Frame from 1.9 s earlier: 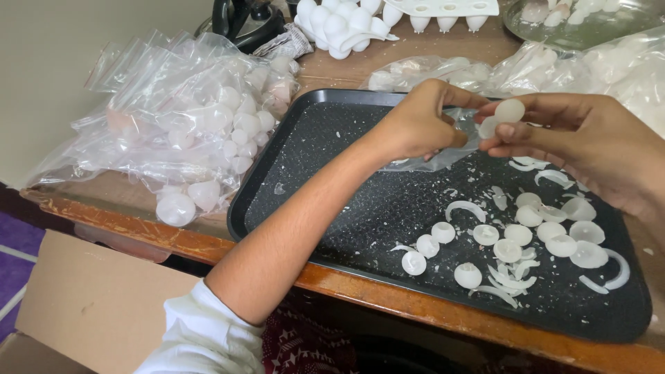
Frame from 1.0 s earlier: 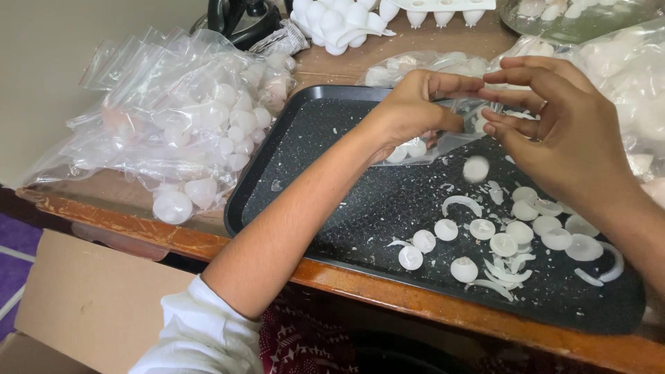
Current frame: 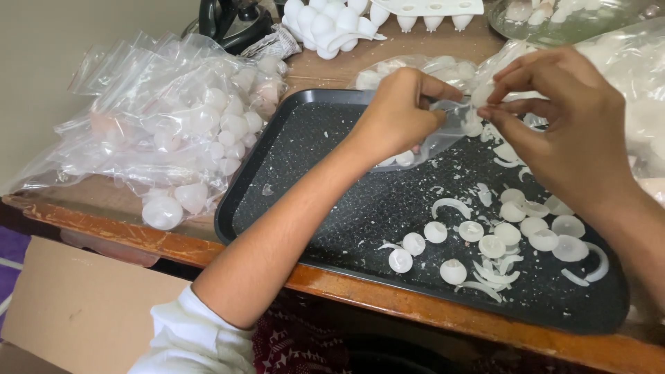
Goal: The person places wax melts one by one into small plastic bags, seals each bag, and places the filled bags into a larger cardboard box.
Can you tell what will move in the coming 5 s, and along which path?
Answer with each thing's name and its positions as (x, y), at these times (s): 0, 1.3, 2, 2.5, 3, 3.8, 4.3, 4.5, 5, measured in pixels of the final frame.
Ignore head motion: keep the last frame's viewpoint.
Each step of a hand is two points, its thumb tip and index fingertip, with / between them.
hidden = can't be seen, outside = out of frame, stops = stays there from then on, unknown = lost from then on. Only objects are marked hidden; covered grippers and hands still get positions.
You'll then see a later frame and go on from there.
small clear zip bag of wax melts: (428, 140) hidden (436, 152) (441, 151) (450, 152) (449, 144) (427, 140) (411, 109) (401, 78)
bunch of white wax melts: (403, 158) hidden (416, 169) (415, 168) hidden hidden (413, 157) (410, 134) hidden
left hand: (436, 114)/(458, 94) (470, 117)/(505, 84) (474, 124)/(464, 116) (464, 128)/(467, 120) (464, 130)/(476, 117) (460, 123)/(469, 107) (452, 104)/(449, 96) (416, 58)/(416, 58) (380, 56)/(367, 49)
right hand: (489, 106)/(500, 86) (490, 125)/(503, 109) (491, 129)/(502, 118) (488, 135)/(497, 127) (489, 140)/(495, 126) (499, 131)/(514, 123) (500, 120)/(514, 109) (488, 130)/(500, 83) (493, 131)/(495, 99)

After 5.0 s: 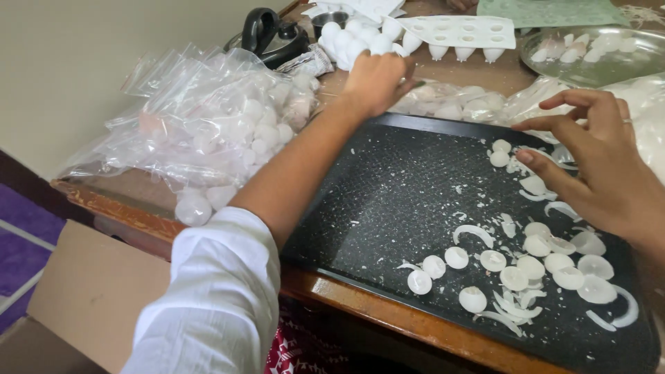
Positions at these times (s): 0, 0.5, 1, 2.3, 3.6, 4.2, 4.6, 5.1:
small clear zip bag of wax melts: (431, 102) (409, 93) stops
small clear zip bag of wax melts: hidden hidden (214, 132) (426, 169) (452, 172) (468, 169) (454, 148) (463, 146)
left hand: (414, 80)/(403, 73) (250, 69)/(210, 52) (236, 99)/(220, 91) (419, 167)/(423, 137) (487, 159)/(491, 157) (509, 155)/(499, 125) (503, 169)/(501, 105) (477, 152)/(477, 152)
right hand: (519, 160)/(523, 130) (518, 166)/(517, 144) (516, 171)/(513, 152) (504, 173)/(503, 156) (516, 172)/(528, 163) (509, 187)/(504, 175) (513, 194)/(508, 184) (542, 156)/(530, 147)

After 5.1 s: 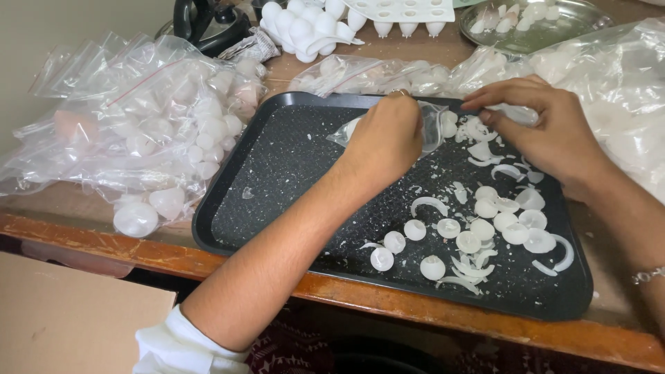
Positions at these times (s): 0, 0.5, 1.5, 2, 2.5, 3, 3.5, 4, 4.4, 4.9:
small clear zip bag of wax melts: (400, 127) (385, 129) (413, 103) (428, 127) (426, 129) (454, 113) (448, 125) (444, 138) (451, 140) (447, 132)
pair of white wax melts: (448, 124) (466, 140) hidden hidden hidden hidden hidden hidden hidden hidden
small white wax melt: hidden hidden (491, 169) (480, 124) (449, 122) hidden hidden hidden hidden hidden
left hand: (413, 131)/(413, 131) (411, 162)/(424, 107) (427, 128)/(413, 67) (437, 155)/(455, 94) (442, 155)/(452, 90) (464, 147)/(476, 86) (430, 92)/(432, 64) (439, 115)/(442, 109) (446, 113)/(449, 108) (451, 111)/(445, 108)
right hand: (471, 130)/(460, 122) (457, 161)/(449, 143) (481, 167)/(478, 151) (480, 132)/(485, 121) (458, 138)/(463, 110) (477, 127)/(478, 113) (497, 102)/(506, 72) (480, 119)/(479, 106) (476, 117)/(486, 112) (483, 110)/(492, 102)

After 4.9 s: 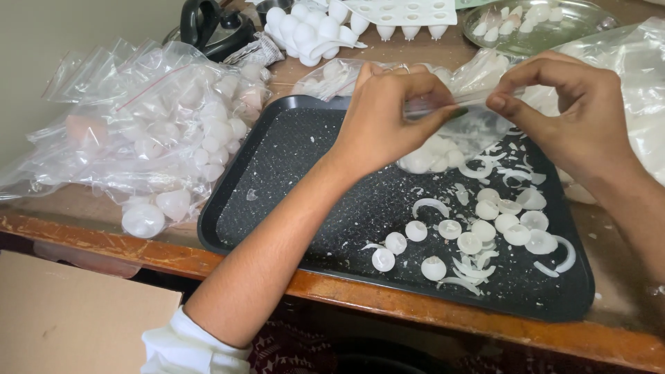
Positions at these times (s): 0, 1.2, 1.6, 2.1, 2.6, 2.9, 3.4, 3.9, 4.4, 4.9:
small clear zip bag of wax melts: (449, 135) (447, 142) (449, 141) (365, 95) (279, 80) (310, 88) stops
small clear zip bag of wax melts: hidden hidden hidden hidden hidden hidden (147, 94) (273, 126) (358, 153) (382, 143)
left hand: (454, 114)/(447, 111) (447, 116)/(436, 115) (441, 117)/(427, 122) (334, 28)/(327, 39) (333, 45)/(327, 44) (314, 82)/(295, 68) (144, 79)/(138, 83) (277, 66)/(250, 74) (421, 149)/(434, 139) (386, 168)/(401, 154)
right hand: (485, 112)/(494, 104) (474, 121)/(483, 110) (478, 122)/(493, 111) (540, 75)/(554, 76) (474, 143)/(485, 136) (471, 145)/(474, 137) (464, 149)/(465, 143) (459, 151)/(467, 143) (449, 163)/(445, 115) (473, 135)/(480, 128)

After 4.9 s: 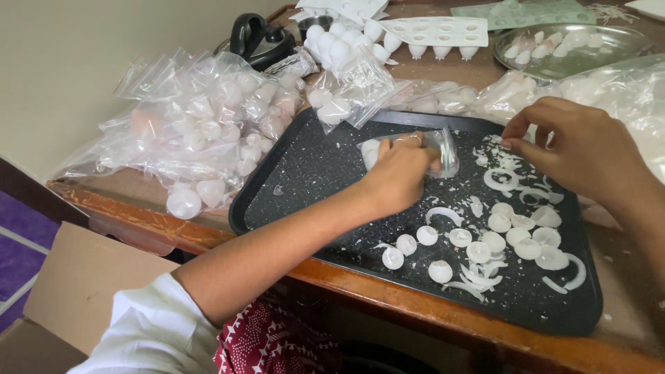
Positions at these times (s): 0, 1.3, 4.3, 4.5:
small clear zip bag of wax melts: (414, 153) (435, 165) (445, 97) (445, 97)
small clear zip bag of wax melts: hidden hidden (263, 130) (342, 206)
left hand: (415, 177)/(432, 164) (439, 152)/(452, 130) (253, 119)/(254, 121) (311, 157)/(320, 152)
right hand: (507, 150)/(515, 144) (481, 168)/(480, 158) unknown

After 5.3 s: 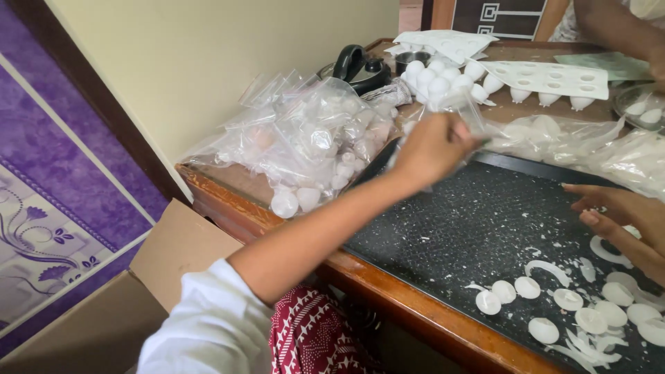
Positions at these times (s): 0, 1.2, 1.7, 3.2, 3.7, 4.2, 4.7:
small clear zip bag of wax melts: (421, 145) (543, 233) (543, 232) (557, 220) (564, 217) (562, 226) (546, 225)
handful of white wax melts: (621, 294) (621, 294) (621, 294) (632, 305) (652, 302) (635, 261) (596, 209)
left hand: (483, 144)/(465, 154) (592, 213)/(581, 217) (586, 216)/(582, 217) (562, 211)/(558, 186) (560, 202)/(571, 179) (564, 212)/(594, 191) (574, 221)/(602, 194)
right hand: (577, 210)/(571, 192) (602, 230)/(600, 205) (608, 227)/(606, 216) (657, 356)/(607, 306) (662, 336)/(633, 308) (646, 274)/(633, 258) (614, 224)/(605, 209)

